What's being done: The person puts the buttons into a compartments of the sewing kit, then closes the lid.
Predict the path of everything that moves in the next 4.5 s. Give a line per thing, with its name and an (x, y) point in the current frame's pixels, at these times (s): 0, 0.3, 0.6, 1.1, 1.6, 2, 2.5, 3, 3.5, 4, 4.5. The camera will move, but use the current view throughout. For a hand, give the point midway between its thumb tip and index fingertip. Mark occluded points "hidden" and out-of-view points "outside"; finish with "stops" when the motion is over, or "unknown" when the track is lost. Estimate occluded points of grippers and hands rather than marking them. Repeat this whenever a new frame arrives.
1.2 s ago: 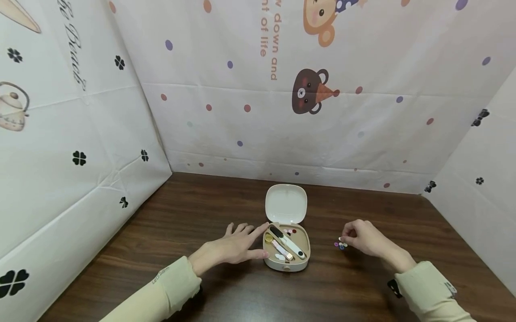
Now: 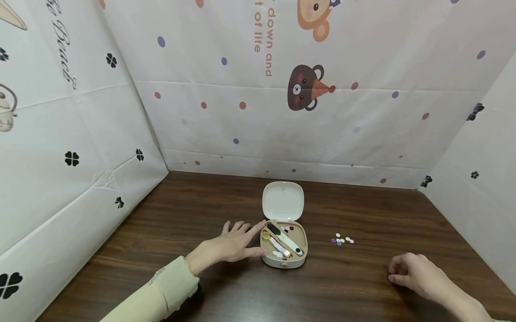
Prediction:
black button: hidden hidden hidden hidden hidden (360, 261) (343, 249) (330, 241) (317, 235) (303, 233) (294, 231)
right hand: (393, 280) (393, 283) (393, 284) (396, 285) (390, 283) (367, 264) (348, 252) (336, 244) (322, 238) (308, 236) (298, 235)

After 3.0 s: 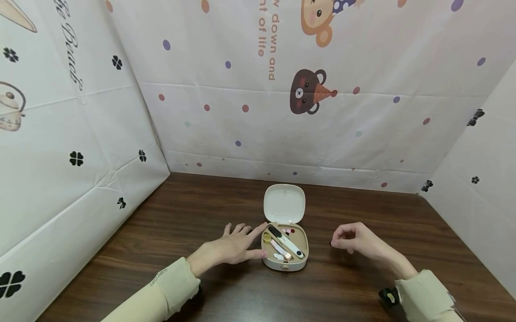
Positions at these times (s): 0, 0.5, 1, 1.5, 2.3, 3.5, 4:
black button: (331, 243) (318, 238) (304, 235) (295, 233) (290, 234) stops
right hand: (337, 246) (324, 241) (309, 238) (300, 238) (295, 236) (337, 247) (336, 247)

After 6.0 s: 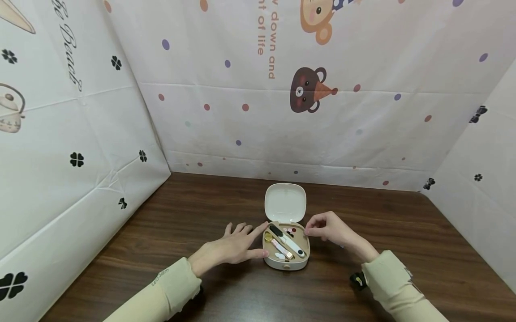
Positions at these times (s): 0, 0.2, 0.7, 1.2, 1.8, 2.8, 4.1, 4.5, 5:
purple button: (305, 233) (301, 232) (296, 232) stops
white button: hidden hidden hidden hidden hidden (341, 237) (341, 237) (330, 237) (318, 233)
right hand: (308, 235) (305, 235) (299, 235) (299, 235) (312, 230) (344, 240) (345, 241) (335, 239) (323, 236)

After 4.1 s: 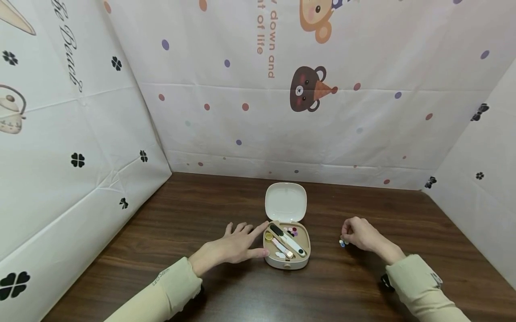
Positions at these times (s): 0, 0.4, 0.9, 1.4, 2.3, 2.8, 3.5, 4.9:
white button: (342, 236) (331, 236) (318, 232) (308, 231) (298, 231) stops
right hand: (346, 240) (335, 238) (324, 235) (313, 234) (304, 234) (302, 234) (321, 231) (345, 248)

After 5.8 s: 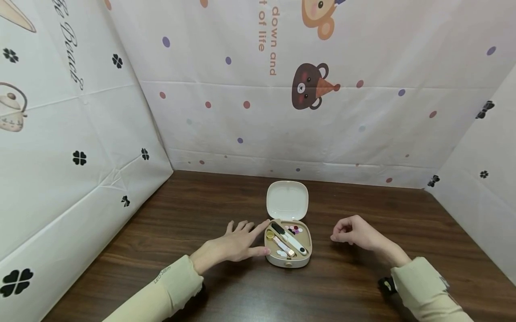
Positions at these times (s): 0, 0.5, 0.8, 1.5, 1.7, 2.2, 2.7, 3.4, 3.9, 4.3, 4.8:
light blue button: (331, 238) (323, 235) (314, 233) (301, 234) stops
right hand: (337, 241) (329, 237) (319, 235) (305, 236) (303, 237) (302, 238) (305, 235) (339, 238) (345, 243) (346, 243) (341, 243)

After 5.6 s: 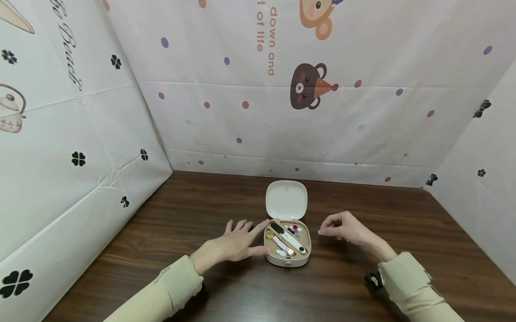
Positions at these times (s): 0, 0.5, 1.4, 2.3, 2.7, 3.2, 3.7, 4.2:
pale green button: (319, 232) (310, 231) (300, 233) stops
pale yellow button: hidden hidden hidden hidden (348, 240) (347, 239) (348, 240) (335, 236)
right hand: (324, 235) (314, 234) (303, 235) (327, 228) (343, 236) (350, 243) (352, 243) (339, 238)

